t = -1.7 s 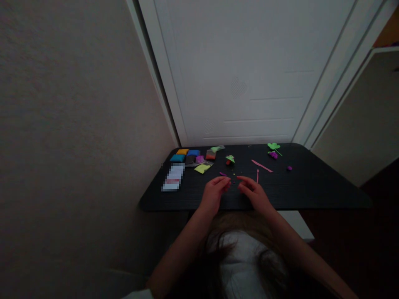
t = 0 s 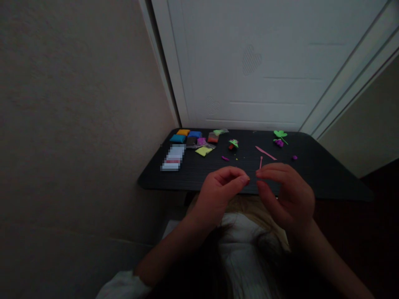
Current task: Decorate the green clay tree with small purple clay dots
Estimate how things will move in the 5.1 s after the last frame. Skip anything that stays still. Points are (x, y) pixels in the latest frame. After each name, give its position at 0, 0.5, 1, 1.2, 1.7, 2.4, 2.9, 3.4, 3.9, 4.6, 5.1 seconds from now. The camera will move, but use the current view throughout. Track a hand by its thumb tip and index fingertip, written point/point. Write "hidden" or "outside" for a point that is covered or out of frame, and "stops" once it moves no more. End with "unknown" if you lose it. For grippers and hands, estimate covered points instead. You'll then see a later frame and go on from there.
small purple clay piece: (248, 179) (248, 176) (246, 177) hidden hidden hidden hidden hidden hidden (286, 189) (293, 199)
left hand: (247, 179)/(249, 182) (245, 178)/(248, 180) (243, 177)/(251, 179) (236, 171)/(242, 172) (238, 169)/(237, 166) (239, 166)/(237, 166) (244, 166)/(243, 165) (239, 166)/(238, 165) (237, 167)/(237, 167) (277, 195)/(289, 188) (287, 205)/(297, 198)
right hand: (260, 187)/(258, 179) (253, 187)/(250, 175) (256, 184)/(251, 178) (264, 178)/(262, 175) (272, 171)/(270, 170) (273, 175)/(268, 172) (269, 174)/(266, 175) (269, 174)/(267, 175) (267, 174)/(265, 175) (307, 192)/(306, 192) (297, 204)/(297, 197)

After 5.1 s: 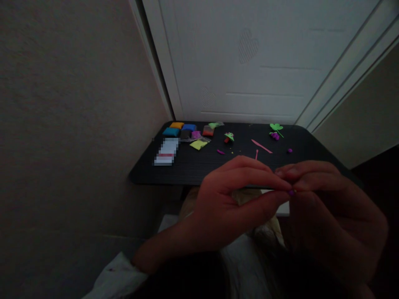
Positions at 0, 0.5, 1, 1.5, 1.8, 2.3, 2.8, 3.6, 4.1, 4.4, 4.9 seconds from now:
small purple clay piece: (291, 193) (279, 183) (274, 179) (263, 171) (256, 166) (256, 168) (259, 171) (258, 174) (260, 174) (258, 177) (249, 168)
left hand: (285, 199)/(296, 191) (275, 190)/(281, 183) (272, 185)/(277, 179) (261, 175)/(263, 169) (255, 170)/(258, 165) (254, 173)/(254, 166) (253, 179)/(260, 166) (255, 181)/(262, 171) (257, 181)/(261, 175) (255, 182)/(257, 174) (244, 168)/(248, 167)
right hand: (295, 198)/(296, 190) (290, 199)/(283, 183) (287, 199)/(281, 180) (276, 188)/(268, 171) (270, 179)/(261, 166) (269, 181)/(260, 168) (274, 182)/(264, 171) (271, 183)/(263, 175) (264, 181)/(263, 174) (263, 181)/(259, 174) (264, 175)/(263, 170)

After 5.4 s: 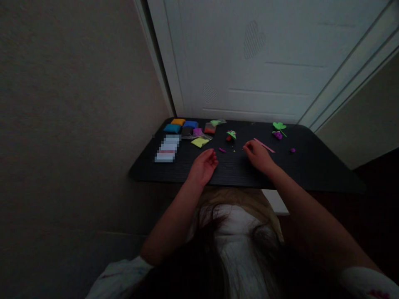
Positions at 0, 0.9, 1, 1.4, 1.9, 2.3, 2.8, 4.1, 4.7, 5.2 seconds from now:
small purple clay piece: hidden hidden hidden hidden hidden hidden (239, 172) (247, 177) (250, 177) hidden
left hand: (213, 152)/(213, 151) (212, 153)/(213, 152) (212, 153)/(213, 152) (213, 153)/(213, 152) (212, 153)/(213, 152) (231, 162)/(230, 157) (236, 175)/(238, 171) (243, 181)/(245, 177) (249, 177)/(250, 176) (250, 182)/(252, 180)
right hand: (245, 147)/(245, 148) (246, 145)/(244, 145) (245, 149)/(244, 148) (241, 149)/(243, 148) (248, 142)/(249, 141) (269, 154)/(271, 137) (291, 184)/(312, 150) (261, 181)/(267, 176) (252, 187)/(255, 181) (251, 190)/(252, 179)

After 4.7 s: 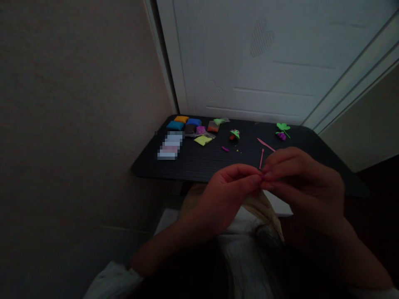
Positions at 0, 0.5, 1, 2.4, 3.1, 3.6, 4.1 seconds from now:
left hand: (260, 178)/(261, 176) (261, 182)/(263, 180) (260, 180)/(262, 180) (259, 185)/(261, 179) stops
right hand: (264, 188)/(269, 181) (262, 190)/(265, 180) (265, 185)/(264, 179) (267, 184)/(264, 179) (266, 186)/(262, 178) stops

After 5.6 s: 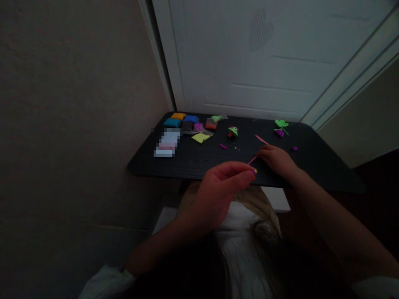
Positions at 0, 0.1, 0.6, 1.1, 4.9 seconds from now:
small purple clay piece: (254, 173) (255, 172) (267, 185) (265, 188) (263, 181)
pink ball-tipped sculpting tool: (256, 157) (256, 157) (265, 160) (308, 173) hidden
tiny yellow-green clay dot: (256, 170) (256, 169) (267, 182) (266, 186) (263, 178)
left hand: (253, 175)/(254, 172) (253, 174)/(255, 171) (265, 185)/(266, 185) (264, 188)/(268, 190) (262, 184)/(264, 178)

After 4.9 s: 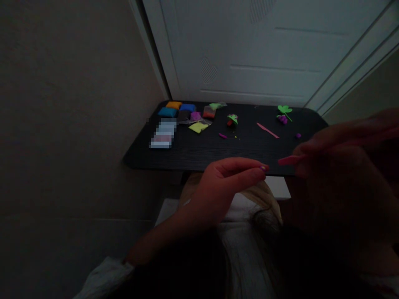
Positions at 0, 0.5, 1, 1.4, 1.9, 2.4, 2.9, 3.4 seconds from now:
small purple clay piece: (264, 170) (261, 169) (256, 166) (261, 168) (267, 174) (269, 169) (269, 168) (267, 171)
pink ball-tipped sculpting tool: hidden (360, 145) (363, 138) (331, 157) (314, 165) (312, 165) (312, 164) (308, 165)
tiny yellow-green clay dot: (264, 168) (262, 167) (257, 163) (262, 166) (268, 172) (270, 166) (270, 166) (268, 168)
left hand: (263, 174)/(265, 168) (262, 170)/(268, 175) (254, 167)/(263, 168) (258, 168)/(266, 169) (261, 176)/(272, 173) (264, 178)/(280, 168) (262, 179)/(278, 166) (261, 174)/(276, 168)

